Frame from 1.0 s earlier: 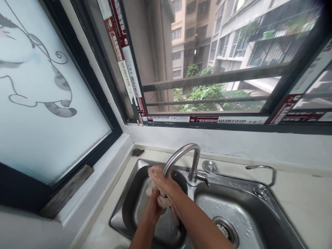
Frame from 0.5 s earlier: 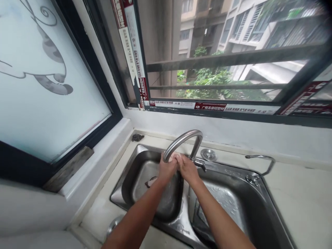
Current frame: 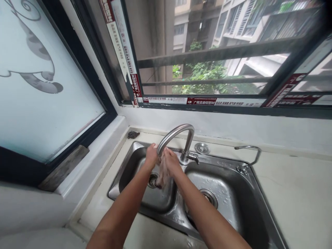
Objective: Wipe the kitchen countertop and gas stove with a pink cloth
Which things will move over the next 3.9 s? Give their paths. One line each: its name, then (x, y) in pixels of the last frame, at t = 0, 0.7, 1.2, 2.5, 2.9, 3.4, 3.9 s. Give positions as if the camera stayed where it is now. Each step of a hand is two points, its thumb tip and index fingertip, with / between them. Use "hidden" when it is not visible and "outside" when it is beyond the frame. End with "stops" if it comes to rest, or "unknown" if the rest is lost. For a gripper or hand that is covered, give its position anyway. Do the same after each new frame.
right hand: (164, 148)/(158, 150) (160, 156)/(157, 156) (156, 156)/(156, 159) (193, 158)/(194, 153) stops

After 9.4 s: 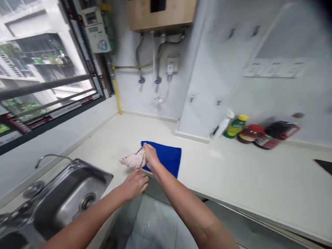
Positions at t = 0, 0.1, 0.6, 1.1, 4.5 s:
pink cloth: (135, 160) (161, 159) (259, 179) (286, 177) hidden
left hand: (151, 179)/(146, 178) (169, 179)/(165, 180) (257, 182)/(240, 170) (271, 171)/(271, 162) unknown
right hand: (144, 141)/(141, 150) (174, 141)/(171, 150) (289, 172)/(273, 171) (319, 176)/(304, 168) unknown

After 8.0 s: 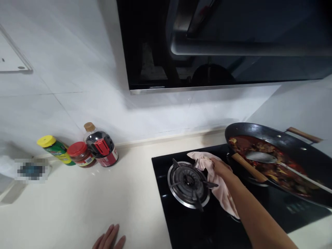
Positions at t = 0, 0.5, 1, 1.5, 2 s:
pink cloth: (218, 181) (188, 157) (166, 155) (154, 166) (153, 167)
right hand: (212, 163)/(210, 162) (185, 151)/(186, 155) (157, 169)/(156, 165) (152, 167)/(155, 157) (148, 171)/(152, 161)

